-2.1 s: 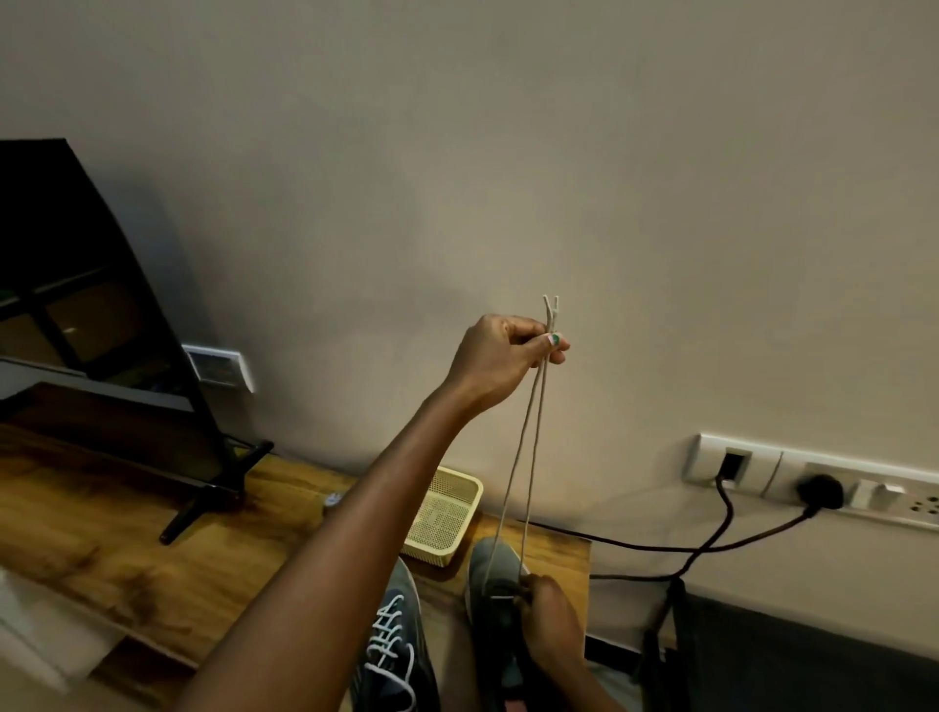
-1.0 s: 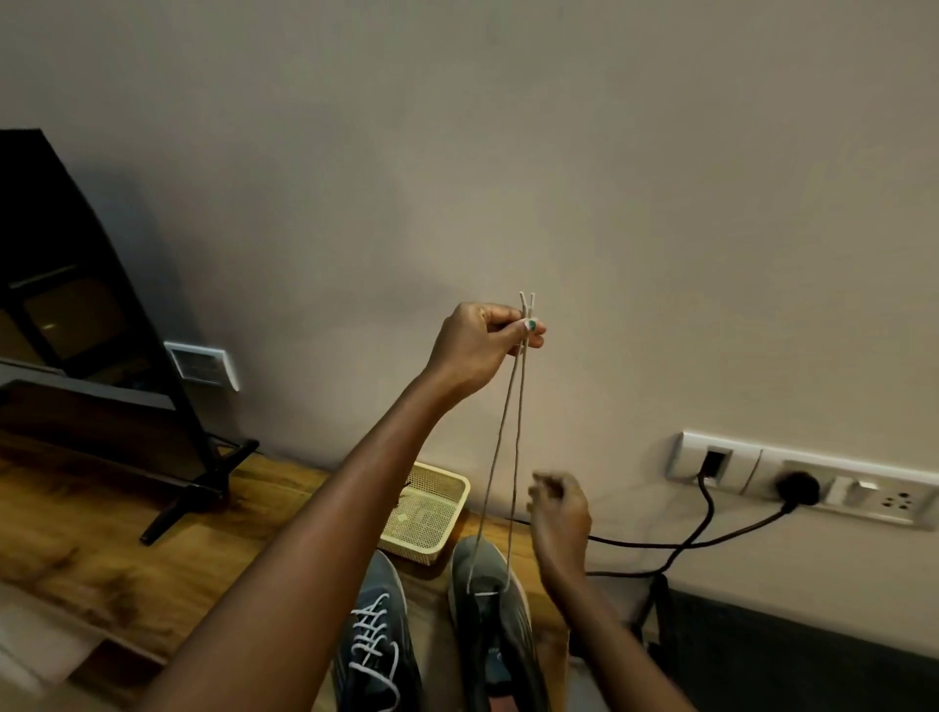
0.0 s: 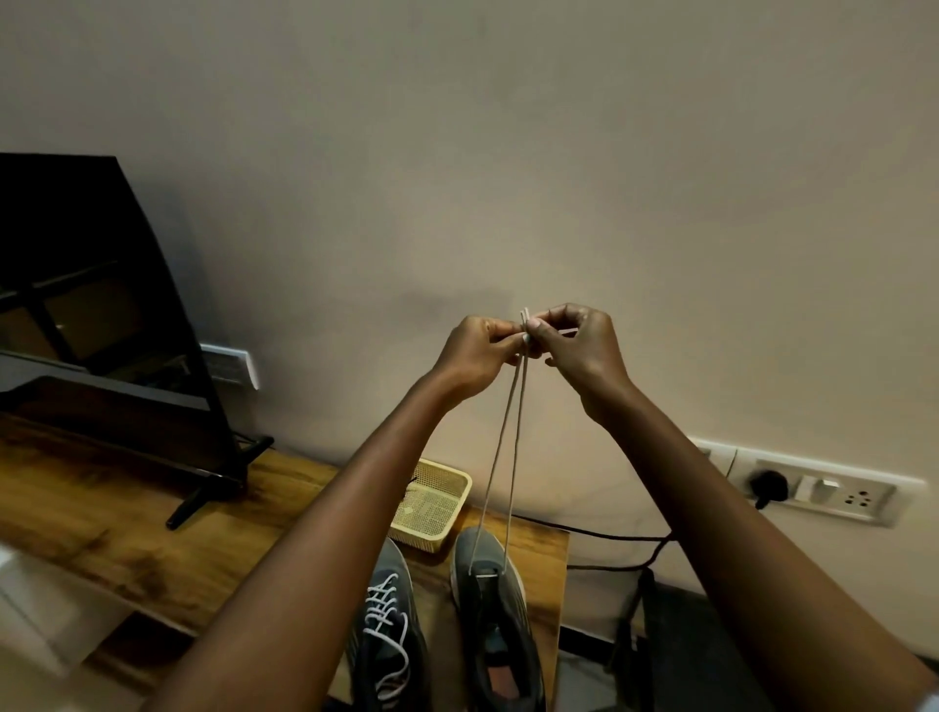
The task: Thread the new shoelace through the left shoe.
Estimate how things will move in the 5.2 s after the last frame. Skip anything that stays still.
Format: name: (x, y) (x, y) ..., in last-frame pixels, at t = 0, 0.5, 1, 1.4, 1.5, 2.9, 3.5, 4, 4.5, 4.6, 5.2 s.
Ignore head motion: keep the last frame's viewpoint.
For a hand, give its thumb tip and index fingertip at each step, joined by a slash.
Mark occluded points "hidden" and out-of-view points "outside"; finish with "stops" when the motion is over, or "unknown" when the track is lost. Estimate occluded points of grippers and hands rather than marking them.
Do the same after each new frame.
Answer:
white shoelace: (512, 433) (509, 433) (503, 562) (480, 570) (477, 575) (470, 581) stops
grey sneaker: (496, 625) (496, 625) (496, 625) (486, 614) (486, 613) (480, 607) stops
left hand: (524, 333)/(535, 333) (515, 333)/(528, 334) (399, 401)/(402, 415) (479, 581)/(467, 589) (491, 589)/(470, 602) (463, 592)/(469, 591) (463, 585)/(471, 587) (473, 588)/(470, 589) (458, 591)/(465, 602) stops
right hand: (533, 318)/(530, 324) (524, 318)/(523, 324) (551, 417)/(549, 426) (492, 561)/(492, 562) (491, 576)/(489, 578) (481, 588)/(479, 596) (488, 586)/(486, 596) (486, 585)/(483, 589) (480, 588)/(477, 597) (480, 589)/(478, 597) (485, 588)/(484, 597)

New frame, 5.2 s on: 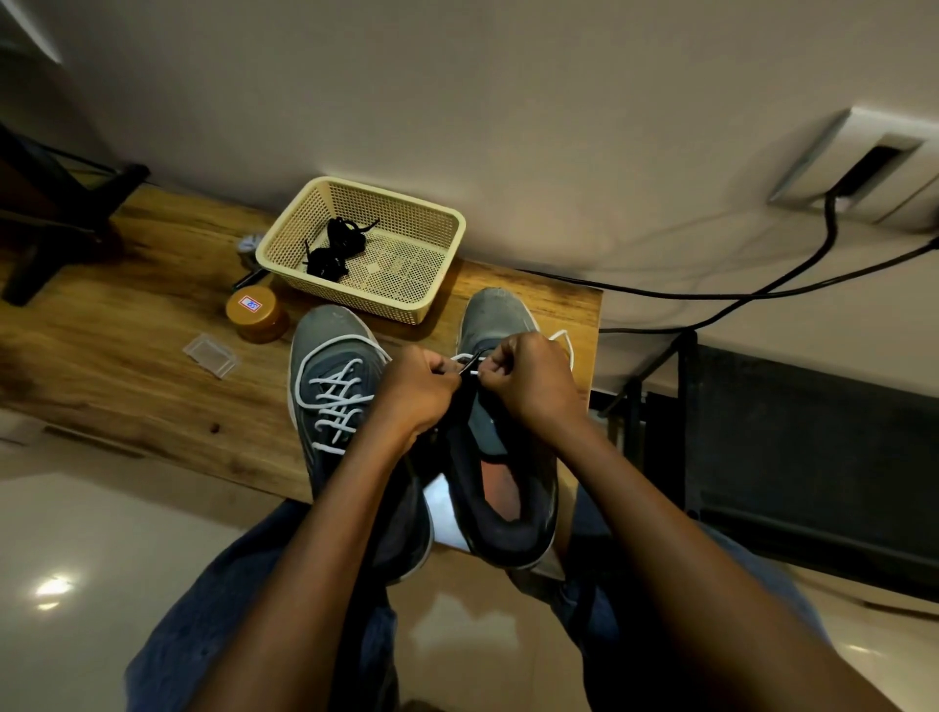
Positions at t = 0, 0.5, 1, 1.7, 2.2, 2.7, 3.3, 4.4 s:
white shoelace: (471, 361) (468, 360) (468, 361) (473, 358) (476, 360) (490, 368) (505, 368) (503, 364)
left hand: (458, 368)/(469, 385) (461, 370)/(473, 363) (464, 376)/(482, 371) (457, 358)/(465, 367) (467, 367)/(471, 368) (472, 353)/(473, 367) (464, 336)/(463, 352) (455, 337)/(461, 351)
right hand: (493, 370)/(492, 380) (485, 368)/(486, 370) (487, 363)/(487, 365) (481, 367)/(486, 369) (490, 370)/(482, 380) (498, 388)/(512, 348) (496, 401)/(547, 329) (497, 400)/(544, 326)

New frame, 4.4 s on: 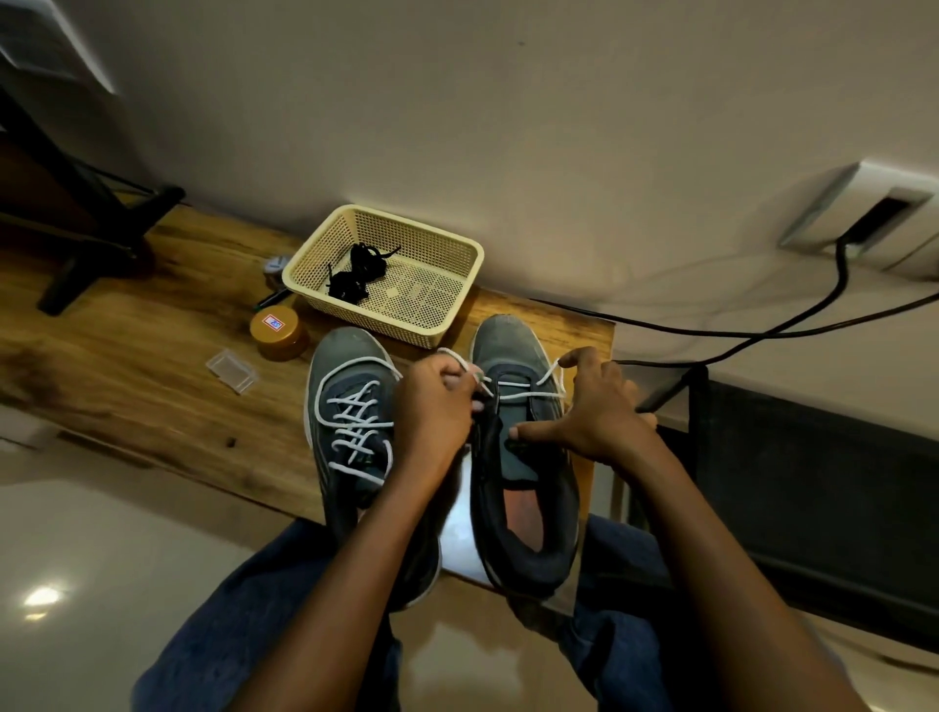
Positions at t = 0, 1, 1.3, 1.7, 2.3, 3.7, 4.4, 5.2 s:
white shoelace: (516, 392) (491, 394) (471, 395) (467, 394) (497, 391) (458, 369) (511, 372) (512, 389)
left hand: (471, 364)/(476, 378) (424, 356)/(427, 340) (378, 380)/(360, 355) (371, 375)/(337, 321) (466, 358)/(458, 384) (361, 298)/(387, 295) (523, 339)/(523, 345) (507, 385)/(499, 393)
right hand: (510, 428)/(558, 356) (504, 430)/(559, 359) (502, 431)/(556, 357) (504, 429)/(554, 355) (500, 417)/(536, 364) (604, 346)/(583, 349) (534, 333)/(533, 347) (533, 411)/(525, 404)

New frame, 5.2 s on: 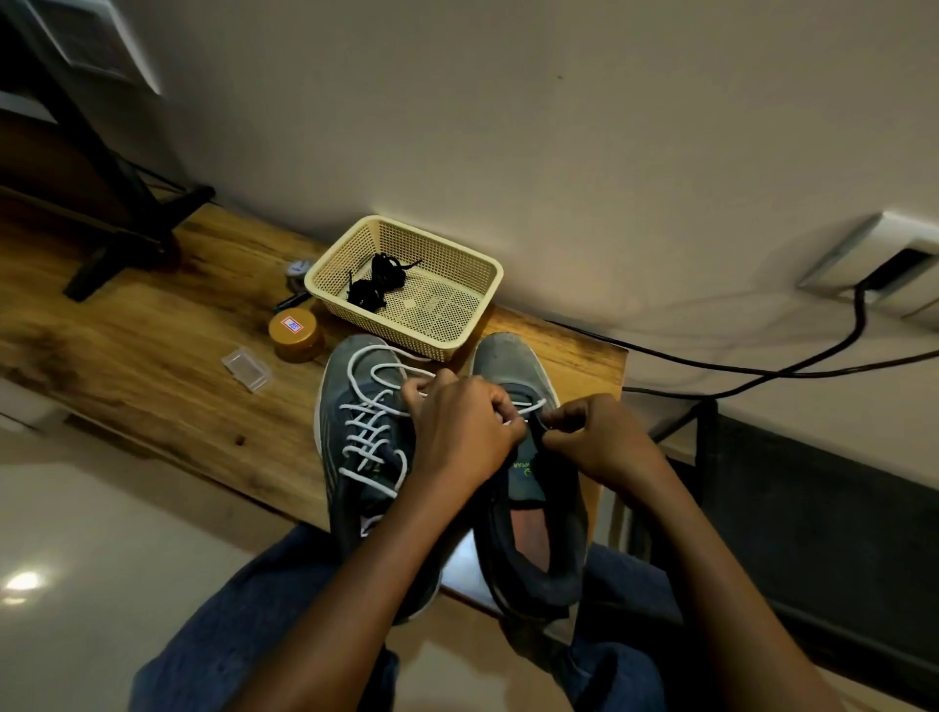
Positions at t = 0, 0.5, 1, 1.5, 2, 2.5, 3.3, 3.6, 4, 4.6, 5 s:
left hand: (521, 404)/(512, 412) (530, 403)/(527, 417) (524, 408)/(523, 417) (524, 406)/(521, 420) (527, 406)/(524, 420) (530, 400)/(531, 409) (521, 397)/(518, 400) (524, 398)/(519, 402) (519, 401)/(523, 409) (522, 405)/(525, 406) (531, 406)/(515, 391)
right hand: (545, 432)/(536, 424) (560, 429)/(542, 430) (557, 428)/(540, 427) (553, 419)/(551, 430) (562, 421)/(548, 428) (560, 431)/(541, 425) (554, 417)/(548, 422) (549, 423)/(544, 422) (544, 423)/(542, 427) (538, 425)/(540, 428) (578, 407)/(572, 409)

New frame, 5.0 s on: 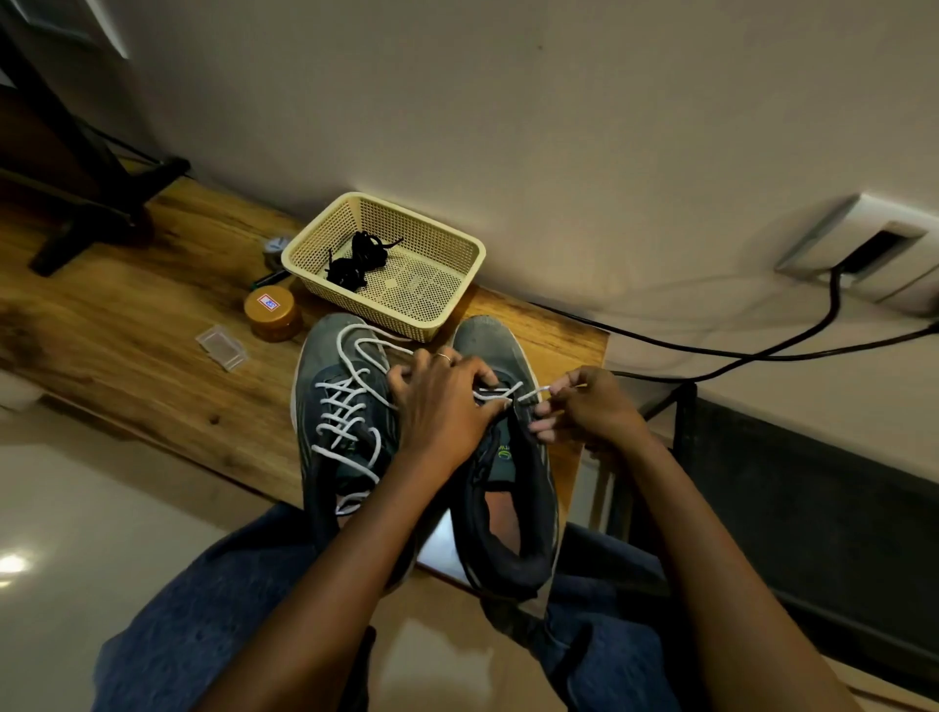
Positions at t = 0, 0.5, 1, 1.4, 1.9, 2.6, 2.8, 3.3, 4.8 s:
left hand: (508, 386)/(493, 371) (501, 390)/(461, 337) (450, 374)/(433, 387) (480, 373)/(469, 386) (467, 378)/(446, 399) (465, 384)/(442, 402) (466, 383)/(439, 404) (465, 381)/(442, 403) (455, 377)/(454, 411)
right hand: (556, 388)/(549, 389) (545, 379)/(547, 383) (527, 389)/(533, 395) (534, 387)/(539, 399) (559, 369)/(555, 377) (566, 372)/(552, 390) (568, 353)/(554, 378) (570, 359)/(557, 371) (580, 379)/(600, 390)

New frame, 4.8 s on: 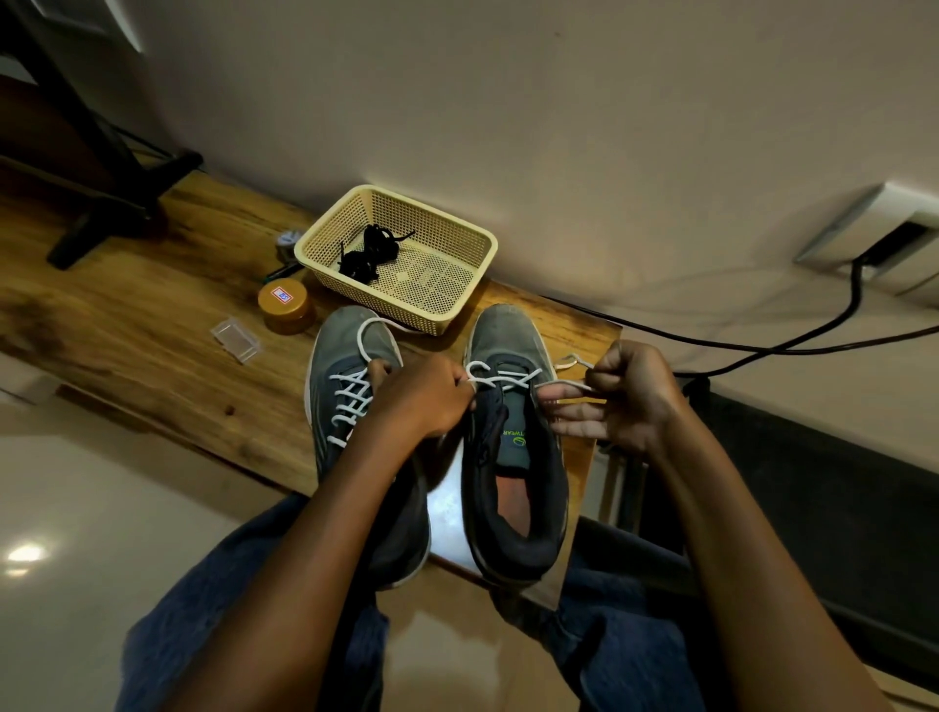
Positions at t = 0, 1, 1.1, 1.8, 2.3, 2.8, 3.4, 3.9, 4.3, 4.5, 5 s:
white shoelace: (509, 379) (531, 383) (530, 384) (487, 382) (480, 382) (477, 382) (481, 379) (483, 380) (477, 373) (477, 377) (487, 379)
left hand: (469, 370)/(467, 403) (504, 410)/(474, 415) (492, 405)/(474, 408) (466, 405)/(473, 401) (467, 402)/(476, 399) (466, 405)/(475, 403) (463, 387)/(476, 402) (467, 388)/(478, 398) (473, 385)/(490, 382) (474, 385)/(479, 394) (484, 392)/(484, 393)
right hand: (596, 372)/(616, 382) (723, 262)/(709, 231) (691, 263)/(683, 228) (494, 397)/(497, 366) (489, 407)/(485, 410) (494, 401)/(492, 388) (501, 399)/(511, 389) (506, 407)/(513, 397) (486, 399)/(485, 390) (498, 394)/(488, 380) (507, 399)/(505, 381)

